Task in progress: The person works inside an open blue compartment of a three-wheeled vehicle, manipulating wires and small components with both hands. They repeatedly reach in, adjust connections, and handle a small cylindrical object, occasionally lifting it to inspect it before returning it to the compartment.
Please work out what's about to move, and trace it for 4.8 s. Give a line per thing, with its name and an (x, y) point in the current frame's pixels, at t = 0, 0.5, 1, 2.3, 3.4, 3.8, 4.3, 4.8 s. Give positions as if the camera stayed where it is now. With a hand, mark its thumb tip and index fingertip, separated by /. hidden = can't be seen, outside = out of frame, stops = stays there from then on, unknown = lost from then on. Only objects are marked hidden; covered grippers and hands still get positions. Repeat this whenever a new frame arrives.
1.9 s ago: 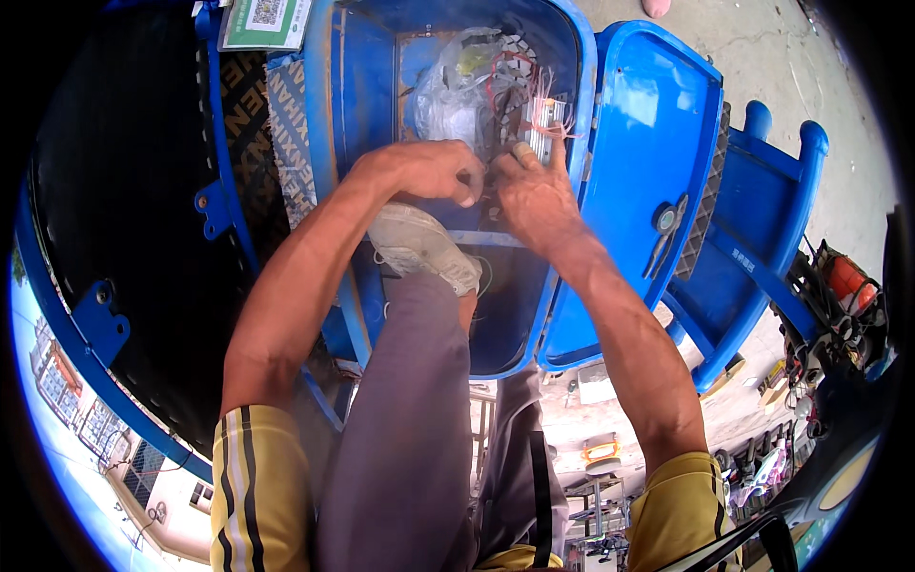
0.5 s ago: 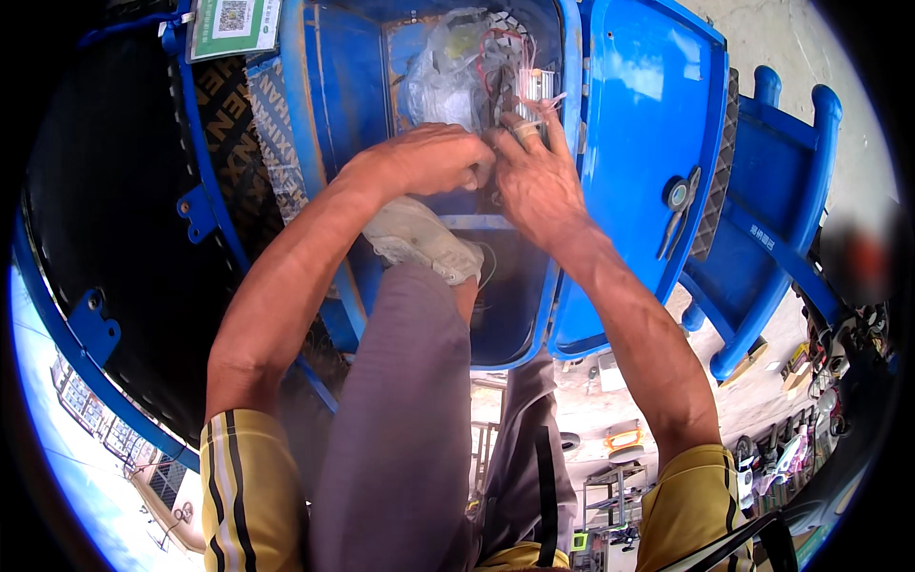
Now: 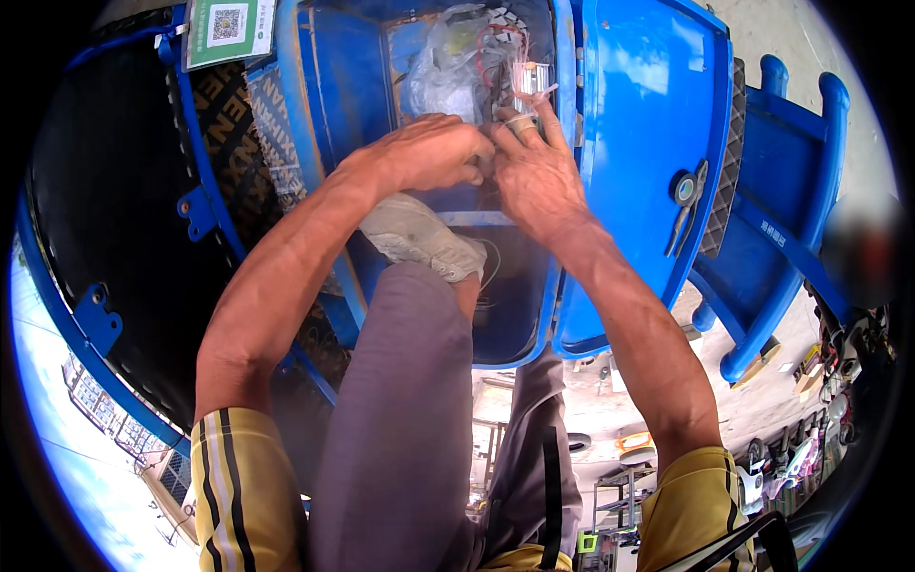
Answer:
left hand: (472, 179)/(475, 169) (470, 179)/(474, 158) (470, 184)/(469, 161) (465, 184)/(475, 171) (454, 170)/(458, 155) (462, 177)/(459, 161) (478, 168)/(480, 159) (479, 168)/(482, 158)

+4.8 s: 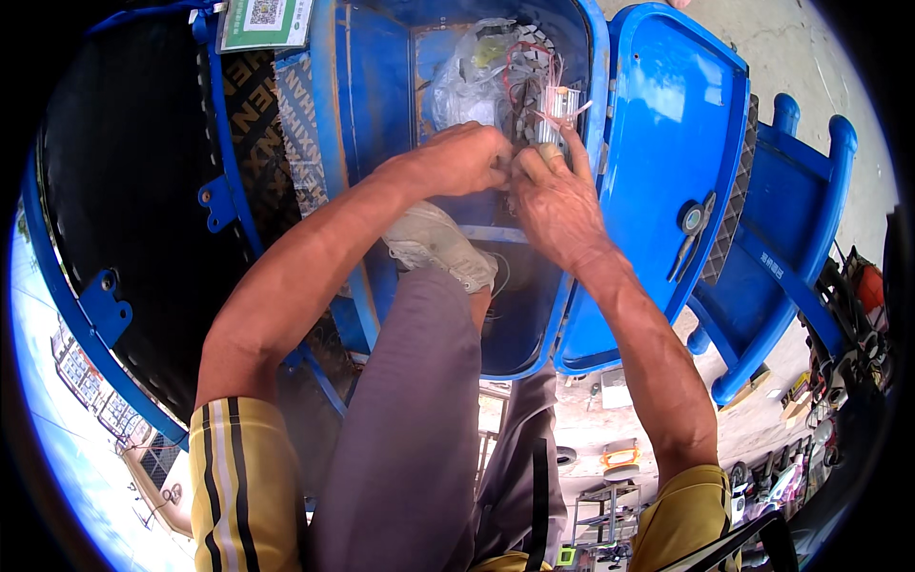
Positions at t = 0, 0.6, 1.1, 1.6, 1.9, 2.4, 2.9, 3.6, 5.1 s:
left hand: (498, 183)/(501, 173) (498, 184)/(502, 181) (488, 211)/(495, 192) (481, 190)/(496, 172) (487, 187)/(489, 176) (493, 203)/(488, 196) (496, 181)/(499, 180) (494, 168)/(499, 172) (499, 178)/(499, 172)
right hand: (522, 193)/(520, 184) (527, 193)/(521, 185) (521, 191)/(516, 181) (521, 190)/(517, 179) (524, 185)/(521, 178) (519, 186)/(519, 174) (521, 183)/(518, 174) (523, 185)/(516, 172) (512, 211)/(509, 193)

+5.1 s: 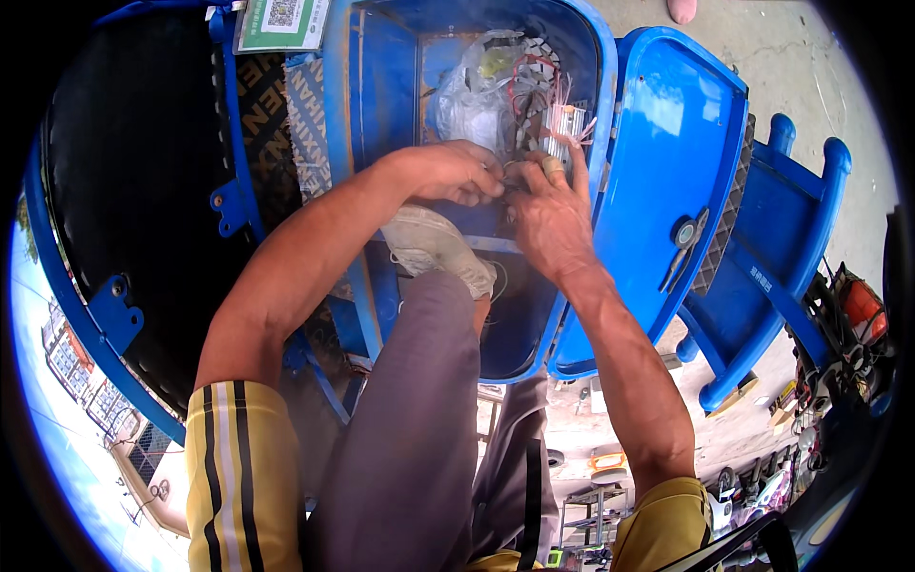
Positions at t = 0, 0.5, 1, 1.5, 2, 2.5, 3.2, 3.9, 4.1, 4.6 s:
left hand: (502, 189)/(502, 182) (498, 190)/(497, 187) (487, 195)/(485, 199) (494, 191)/(483, 198) (500, 182)/(496, 188) (500, 197)/(500, 190) (499, 198)/(505, 196) (496, 216)/(501, 207) (495, 215)/(490, 205) (497, 221)/(493, 213)
right hand: (514, 221)/(512, 203) (521, 206)/(519, 193) (519, 201)/(517, 194) (515, 197)/(519, 193) (514, 198)/(517, 193) (522, 205)/(518, 195) (530, 195)/(527, 191) (530, 194)/(527, 191) (530, 191)/(525, 187) (535, 187)/(536, 187)

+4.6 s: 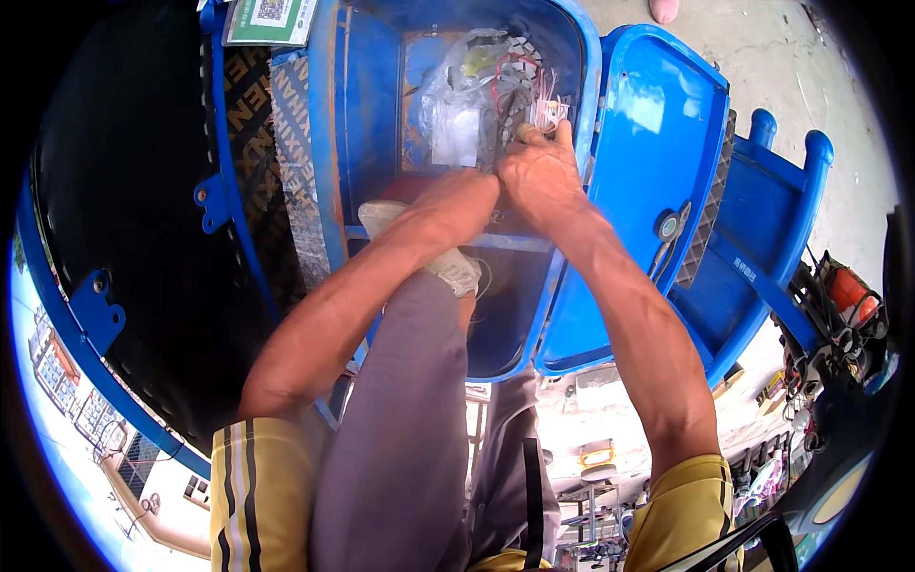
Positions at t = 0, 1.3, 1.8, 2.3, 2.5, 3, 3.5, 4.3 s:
thin electrical wire ends: (497, 172) (492, 175) (493, 162) (495, 163) (499, 161) (499, 157) (509, 155) (506, 169)
left hand: (480, 217)/(475, 209) (472, 216)/(478, 209) (478, 171)/(472, 161) (485, 178)/(476, 167) (483, 178)/(475, 170) (494, 178)/(490, 165) (488, 175)/(489, 169) (481, 166)/(488, 165)
right hand: (517, 182)/(518, 183) (514, 180)/(516, 175) (510, 182)/(512, 175) (509, 180)/(508, 176) (511, 185)/(515, 170) (513, 185)/(510, 173) (515, 187)/(514, 174) (491, 216)/(493, 213)

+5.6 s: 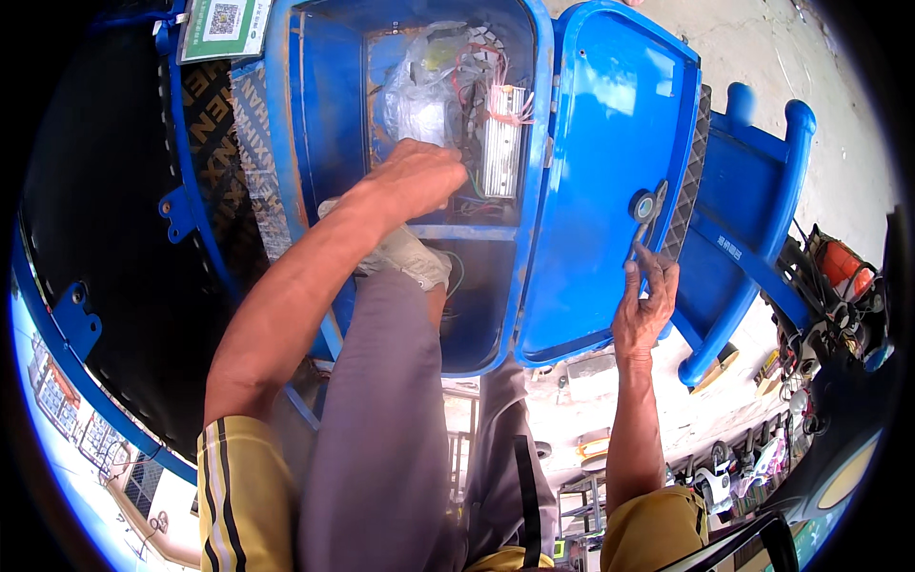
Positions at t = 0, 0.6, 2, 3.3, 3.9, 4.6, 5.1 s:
roll of black electrical tape: (643, 207) (639, 208) (574, 234) (532, 261) (447, 262) (436, 246) (439, 244)
thin electrical wire ends: (473, 183) (474, 174) hidden (458, 183) (463, 180) (457, 195) (462, 186)
left hand: (433, 196)/(440, 185) (440, 172)/(446, 155) (540, 245)/(540, 220) (511, 241)/(503, 227) (442, 188)/(443, 175) (442, 189)/(451, 188) (446, 181)/(457, 180)
right hand: (628, 262)/(634, 245) (631, 226)/(639, 209) (553, 258)/(576, 241) (518, 272)/(544, 249) (441, 274)/(458, 239) (438, 242)/(448, 224) (432, 243)/(449, 217)

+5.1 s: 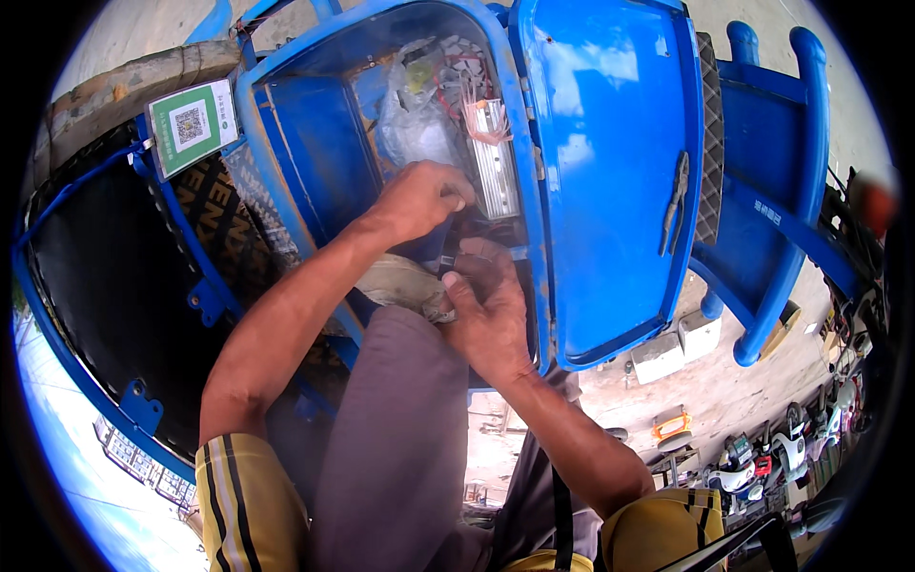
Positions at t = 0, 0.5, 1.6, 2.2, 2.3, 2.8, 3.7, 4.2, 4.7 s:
roll of black electrical tape: (453, 275) (458, 283) (462, 278) (458, 277) (459, 277) (462, 265) (482, 282) (491, 305) (516, 266)
thin electrical wire ends: (473, 204) (471, 204) (475, 211) (472, 214) (472, 214) (476, 208) (481, 202) (480, 205) (459, 185)
left hand: (457, 204)/(468, 199) (461, 203)/(465, 199) (446, 222)/(462, 212) (465, 220)/(461, 201) (463, 217)/(461, 200) (464, 207)/(457, 201) (472, 193)/(459, 190) (462, 192)/(462, 186) (497, 272)/(517, 242)
right hand: (447, 275)/(461, 244) (456, 297)/(465, 260) (458, 282)/(475, 253) (456, 280)/(472, 253) (454, 280)/(471, 254) (458, 258)/(474, 241) (476, 275)/(482, 271) (488, 290)/(492, 289) (519, 289)/(530, 264)

